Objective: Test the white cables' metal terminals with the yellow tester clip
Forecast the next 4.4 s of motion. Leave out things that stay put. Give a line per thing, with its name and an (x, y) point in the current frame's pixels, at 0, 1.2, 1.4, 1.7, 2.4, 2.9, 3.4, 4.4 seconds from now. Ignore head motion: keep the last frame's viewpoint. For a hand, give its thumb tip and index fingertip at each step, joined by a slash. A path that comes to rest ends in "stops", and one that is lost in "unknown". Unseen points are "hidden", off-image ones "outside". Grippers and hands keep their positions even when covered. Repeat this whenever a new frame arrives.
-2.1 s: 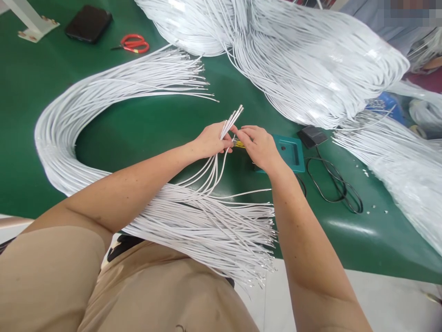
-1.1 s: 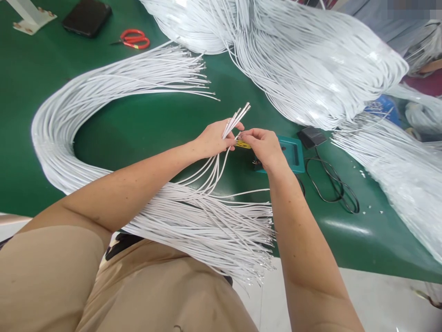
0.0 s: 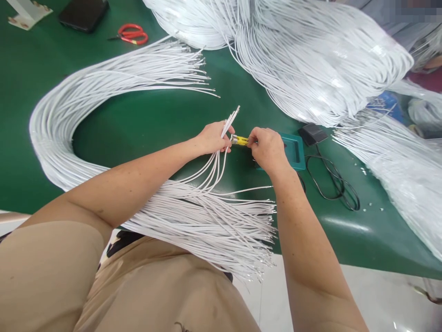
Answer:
yellow tester clip: (241, 140) (250, 144) (250, 144) (250, 144) (250, 144) (250, 144) (250, 144) hidden
left hand: (230, 146)/(233, 135) (242, 142)/(245, 128) (245, 145)/(246, 128) (247, 145)/(249, 129) (246, 145)/(247, 134) (250, 147)/(255, 133) (251, 142)/(251, 134) (250, 140)/(238, 133)
right hand: (256, 143)/(249, 144) (249, 148)/(242, 150) (261, 130)/(250, 132) (251, 132)/(246, 138) (252, 129)/(249, 140) (253, 137)/(249, 140) (283, 139)/(271, 144) (257, 113)/(254, 132)

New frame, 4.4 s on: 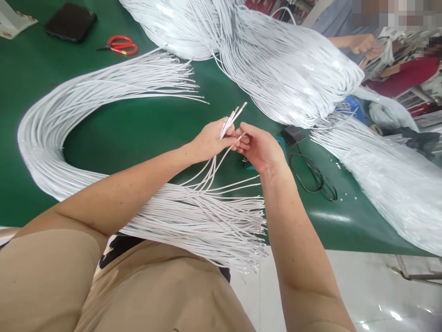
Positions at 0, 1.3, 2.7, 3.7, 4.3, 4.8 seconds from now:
left hand: (238, 142)/(227, 136) (223, 147)/(224, 136) (229, 146)/(227, 141) (231, 142)/(223, 133) (235, 149)/(227, 138) (236, 146)/(227, 137)
right hand: (242, 118)/(241, 134) (238, 147)/(236, 142) (216, 163)/(215, 166) (226, 171)/(226, 174) (235, 132)/(236, 135) (242, 123)/(236, 131)

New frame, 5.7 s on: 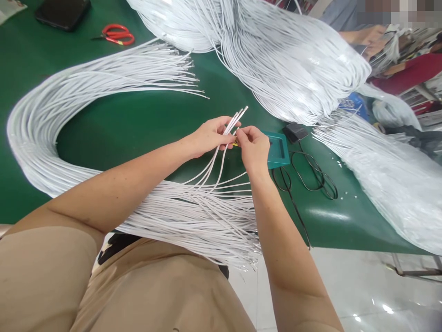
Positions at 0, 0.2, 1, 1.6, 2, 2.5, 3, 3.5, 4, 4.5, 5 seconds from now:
small bunch of white cables: (218, 149) (216, 149) (209, 154) (209, 154) (208, 149) (215, 149) (217, 148) (215, 150) (214, 149) (214, 150) (212, 153)
left hand: (235, 140)/(240, 128) (233, 139)/(236, 129) (219, 145)/(223, 135) (218, 147)/(222, 138) (225, 143)/(226, 131) (234, 133)/(234, 136) (237, 131)/(236, 130) (233, 136)/(225, 129) (233, 134)/(233, 124) (228, 142)/(232, 130) (221, 148)/(223, 135)
right hand: (239, 129)/(236, 136) (238, 130)/(232, 138) (237, 141)/(236, 140) (255, 134)/(259, 124) (218, 155)/(218, 157) (219, 170)/(221, 182) (236, 122)/(237, 127) (242, 112)/(236, 126) (240, 118)/(237, 127) (236, 132)/(231, 135) (241, 143)/(237, 143)

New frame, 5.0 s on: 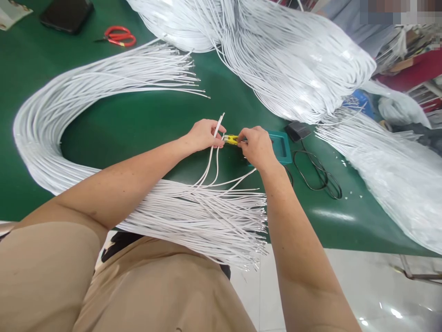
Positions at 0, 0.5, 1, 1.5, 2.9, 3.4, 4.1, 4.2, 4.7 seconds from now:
left hand: (222, 147)/(224, 134) (223, 148)/(224, 137) (228, 142)/(225, 134) (233, 140)/(235, 133) (234, 134)/(237, 121) (230, 137)/(232, 127) (225, 143)/(226, 132) (227, 143)/(228, 130) (231, 141)/(232, 129)
right hand: (242, 142)/(238, 142) (250, 136)/(252, 127) (223, 152)/(221, 151) (234, 136)/(232, 142) (242, 116)/(236, 124) (236, 128)/(231, 137) (241, 142)/(236, 140) (241, 138)/(233, 134) (234, 132)/(229, 132)

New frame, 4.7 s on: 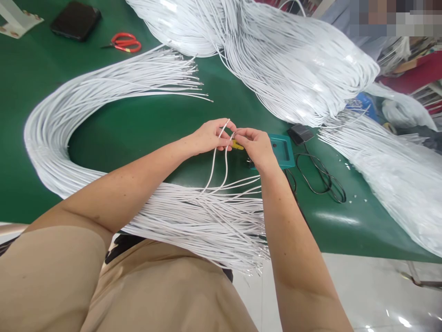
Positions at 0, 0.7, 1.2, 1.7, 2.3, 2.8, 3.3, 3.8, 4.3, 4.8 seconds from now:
left hand: (234, 145)/(235, 133) (226, 147)/(228, 136) (226, 150)/(226, 140) (224, 151)/(225, 139) (230, 145)/(233, 142) (237, 150)/(240, 134) (238, 144)/(242, 121) (239, 145)/(246, 121) (238, 145)/(242, 132) (237, 145)/(242, 133)
right hand: (237, 136)/(232, 136) (241, 144)/(238, 142) (248, 143)/(241, 145) (257, 139)/(262, 128) (221, 181)/(221, 188) (235, 129)/(236, 136) (242, 128)/(239, 133) (242, 125)/(239, 133) (240, 133)/(237, 134) (240, 134)/(236, 135)

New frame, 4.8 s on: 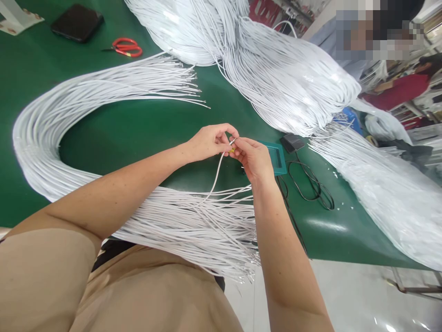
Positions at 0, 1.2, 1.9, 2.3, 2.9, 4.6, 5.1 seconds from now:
large bundle of white cables: (41, 166) (41, 166) (41, 166) (41, 166) (41, 166) (23, 255) hidden
small bunch of white cables: (220, 163) (216, 167) (217, 168) (213, 168) (223, 173) hidden hidden
left hand: (231, 151)/(237, 140) (227, 156)/(223, 143) (221, 157)/(221, 147) (220, 155)/(220, 144) (233, 158)/(227, 152) (110, 248)/(146, 222) unknown
right hand: (235, 140)/(231, 141) (238, 152)/(234, 150) (244, 148)/(244, 142) (256, 146)/(263, 135) (294, 200)/(299, 194) (298, 206)/(301, 198) (301, 241)/(292, 231)

